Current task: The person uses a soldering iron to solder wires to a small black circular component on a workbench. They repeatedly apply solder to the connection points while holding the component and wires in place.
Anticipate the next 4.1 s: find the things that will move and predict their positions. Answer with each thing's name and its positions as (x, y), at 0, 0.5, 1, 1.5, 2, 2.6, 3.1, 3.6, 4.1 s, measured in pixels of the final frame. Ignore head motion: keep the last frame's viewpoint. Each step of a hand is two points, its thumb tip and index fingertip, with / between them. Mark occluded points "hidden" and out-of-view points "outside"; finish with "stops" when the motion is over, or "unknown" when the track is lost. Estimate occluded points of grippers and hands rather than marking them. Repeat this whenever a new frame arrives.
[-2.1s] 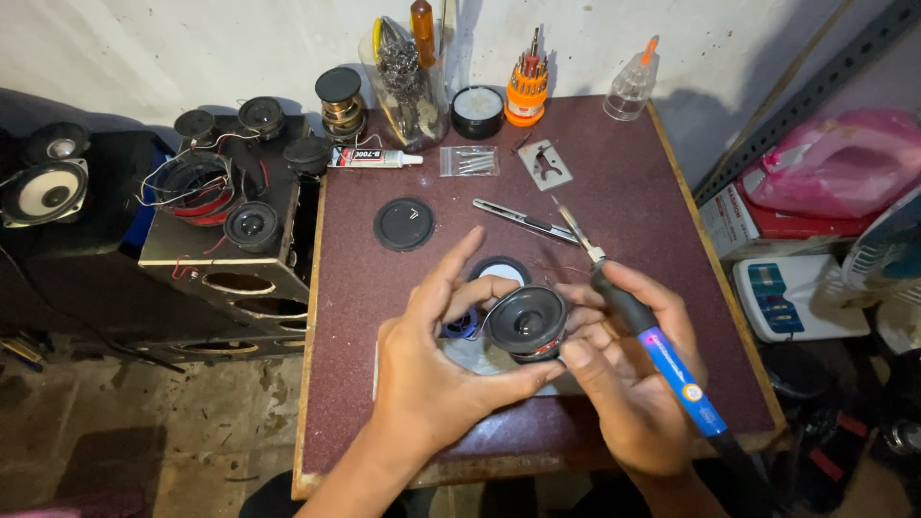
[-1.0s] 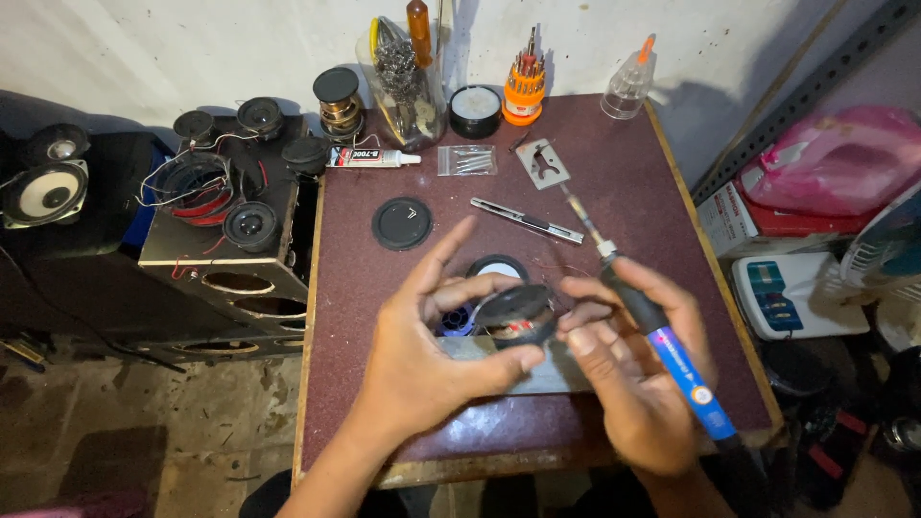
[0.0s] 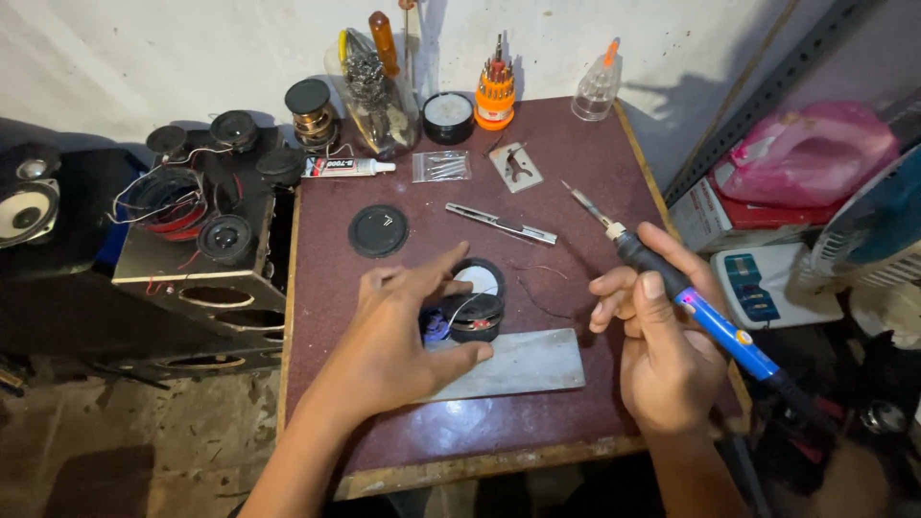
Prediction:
blue and black soldering iron: (675, 285) (686, 267) (698, 265) (704, 264) (707, 263) (712, 263) (696, 268) (695, 282) (674, 292)
short thin black wire: (540, 305) (540, 305) (540, 305) (548, 299) (557, 293) hidden hidden hidden (594, 277)
left hand: (487, 356)/(463, 245) (485, 362)/(472, 250) (518, 264)/(521, 271) (515, 262)/(514, 272) (523, 280)/(512, 266) (551, 275)/(548, 289) (541, 294)/(549, 275) (579, 323)/(558, 300) (563, 320)/(575, 297)
right hand: (653, 278)/(647, 229) (660, 257)/(663, 211) (667, 251)/(676, 210) (677, 250)/(684, 209) (679, 246)/(686, 206) (689, 245)/(694, 206) (647, 257)/(677, 215) (622, 269)/(685, 225) (593, 296)/(663, 228)

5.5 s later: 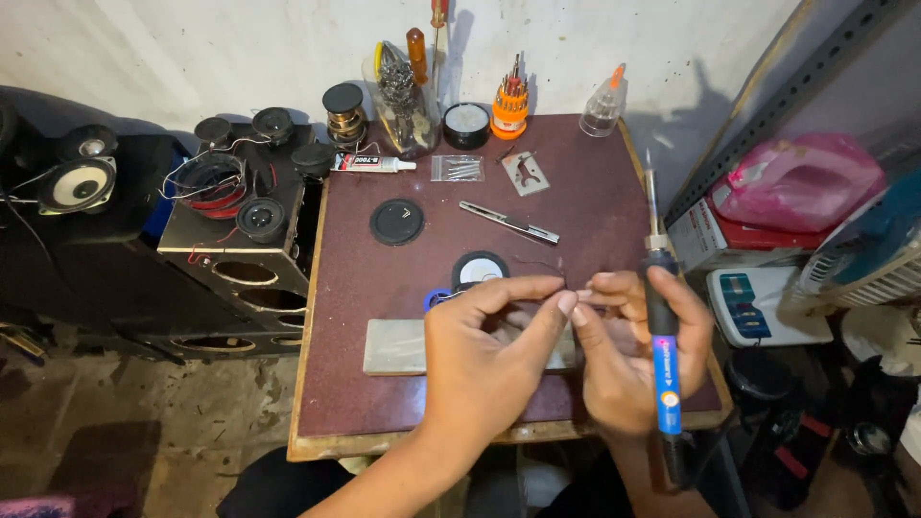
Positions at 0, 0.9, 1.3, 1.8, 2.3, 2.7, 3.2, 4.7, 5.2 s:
blue and black soldering iron: (662, 325) (656, 315) (617, 316) (615, 316) (623, 293) (611, 321) (601, 333) (619, 337) (619, 330)
short thin black wire: (563, 285) (525, 317) (529, 330) (529, 329) (503, 320) (491, 341) (495, 341) (533, 338) (535, 335)
left hand: (567, 297)/(560, 286) (528, 333)/(529, 326) (521, 336)/(528, 335) (522, 335)/(524, 330) (497, 326)/(500, 331) (511, 330)/(509, 334) (511, 328)/(508, 333) (519, 332)/(526, 333) (526, 333)/(529, 334)
right hand: (576, 308)/(658, 274) (630, 313)/(632, 258) (562, 320)/(575, 279) (555, 321)/(573, 281) (592, 294)/(587, 246) (547, 331)/(573, 279) (538, 342)/(566, 291) (549, 338)/(595, 285) (554, 336)/(595, 275)

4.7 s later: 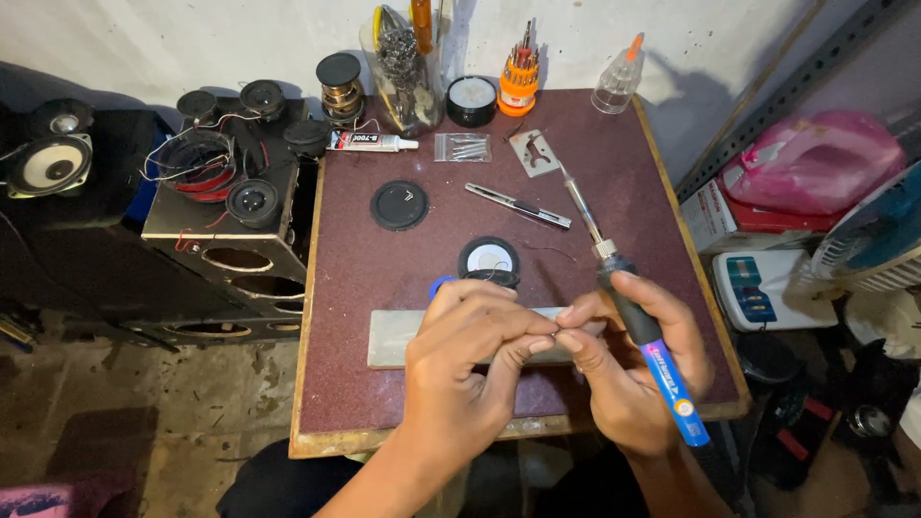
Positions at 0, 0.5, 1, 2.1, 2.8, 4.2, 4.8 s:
blue and black soldering iron: (646, 334) (646, 326) (668, 333) (645, 323) (644, 339) (651, 338) (636, 347)
short thin black wire: (554, 335) (556, 332) (558, 335) (558, 336) (551, 334) (538, 320) (548, 329)
right hand: (569, 334)/(620, 278) (575, 333)/(620, 267) (589, 337)/(645, 285) (571, 335)/(611, 283) (567, 333)/(605, 303) (570, 334)/(618, 294) (556, 327)/(601, 303)

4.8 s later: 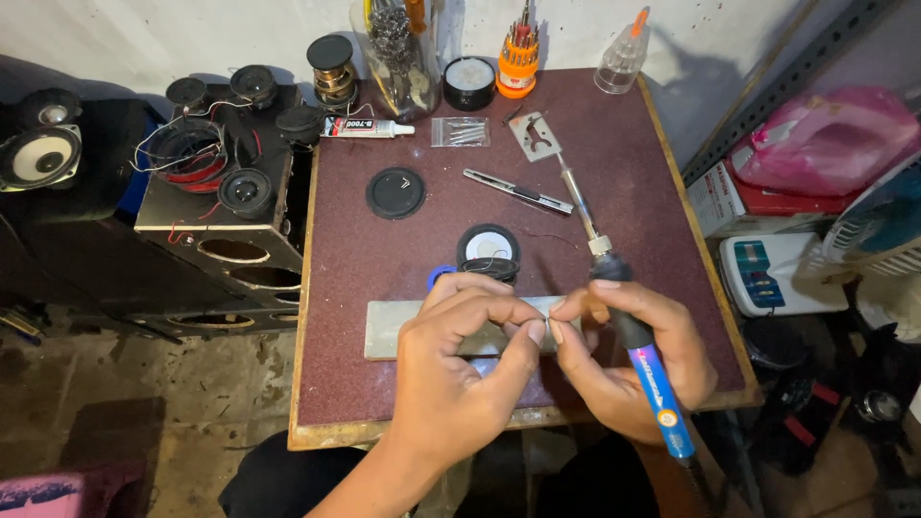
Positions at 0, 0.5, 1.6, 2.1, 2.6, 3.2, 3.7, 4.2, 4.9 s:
blue and black soldering iron: (638, 337) (640, 338) (637, 316) (673, 279) (702, 255) (680, 256) (663, 267) (651, 264) (647, 265)
short thin black wire: (545, 319) (550, 317) (550, 325) (485, 308) (490, 305) hidden hidden hidden hidden
left hand: (533, 324)/(535, 327) (539, 324)/(538, 325) (540, 330)/(542, 331) (477, 319)/(478, 309) (488, 308)/(484, 309) (492, 305)/(481, 303) stops
right hand: (554, 317)/(601, 292) (561, 318)/(608, 291) (569, 325)/(599, 269) (633, 285)/(644, 227) (691, 250)/(666, 216) (681, 237)/(647, 246) (653, 242)/(634, 265) (639, 238)/(627, 264) (633, 240)/(625, 262)

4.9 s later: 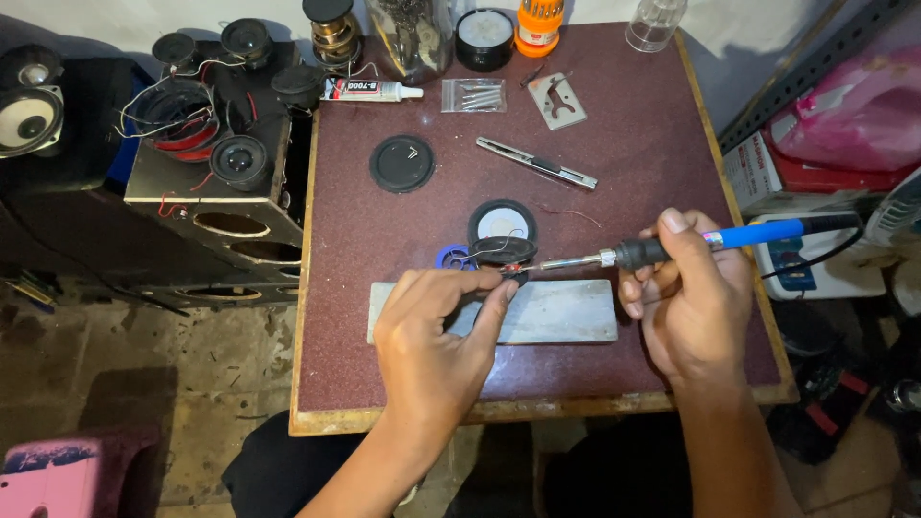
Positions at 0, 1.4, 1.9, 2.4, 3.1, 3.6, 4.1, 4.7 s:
blue and black soldering iron: (682, 246) (685, 216) (679, 237) (671, 234) (676, 235) (676, 214) (578, 185) (549, 185)
left hand: (511, 285)/(498, 284) (509, 282)/(500, 285) (512, 281)/(501, 282) (510, 279)/(500, 276) (508, 282)/(493, 256) (415, 231)/(442, 230) (477, 285)/(492, 243) (469, 258)/(487, 257)
right hand: (668, 218)/(656, 242) (683, 181)/(649, 225) (673, 202)/(651, 248) (664, 201)/(632, 230) (669, 200)/(636, 230) (668, 198)/(653, 167) (528, 219)/(530, 151) (514, 225)/(503, 156)

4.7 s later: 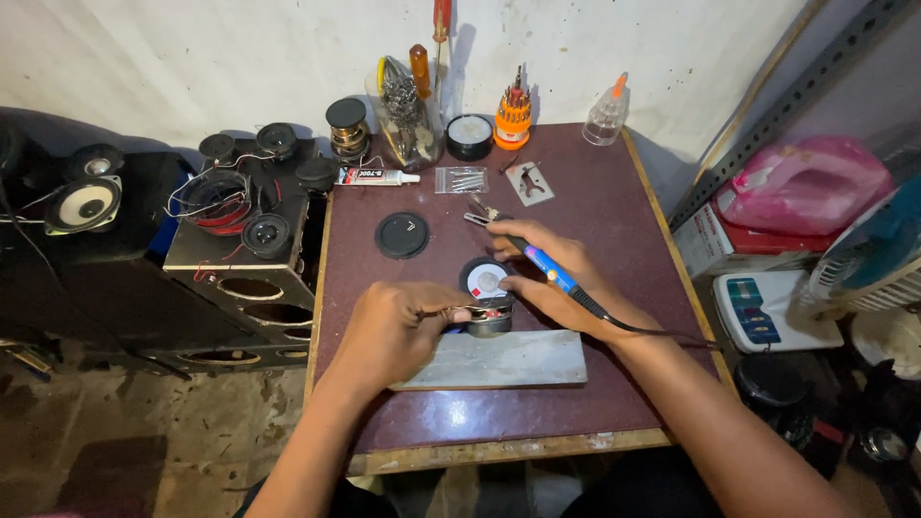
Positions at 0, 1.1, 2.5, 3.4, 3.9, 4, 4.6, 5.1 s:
blue and black soldering iron: (527, 249) (572, 234) (629, 309) (644, 266) (638, 275) (635, 275) (647, 275) (646, 275)
small blue solder spool: (448, 314) (448, 314) (448, 314) (448, 314) (448, 314) (448, 315) (449, 323) (402, 283)
left hand: (463, 309)/(478, 307) (463, 336)/(451, 293) (477, 336)/(476, 329) (473, 304)/(473, 305) (475, 313)/(474, 314) (482, 317)/(482, 311) (454, 307)/(454, 308) (392, 282)/(393, 274)
right hand: (499, 282)/(488, 227) (543, 240)/(529, 203) (626, 304)/(600, 291) (653, 245)/(614, 269) (645, 257)/(607, 277) (641, 258)/(607, 278) (653, 257)/(616, 276) (650, 258)/(614, 276)

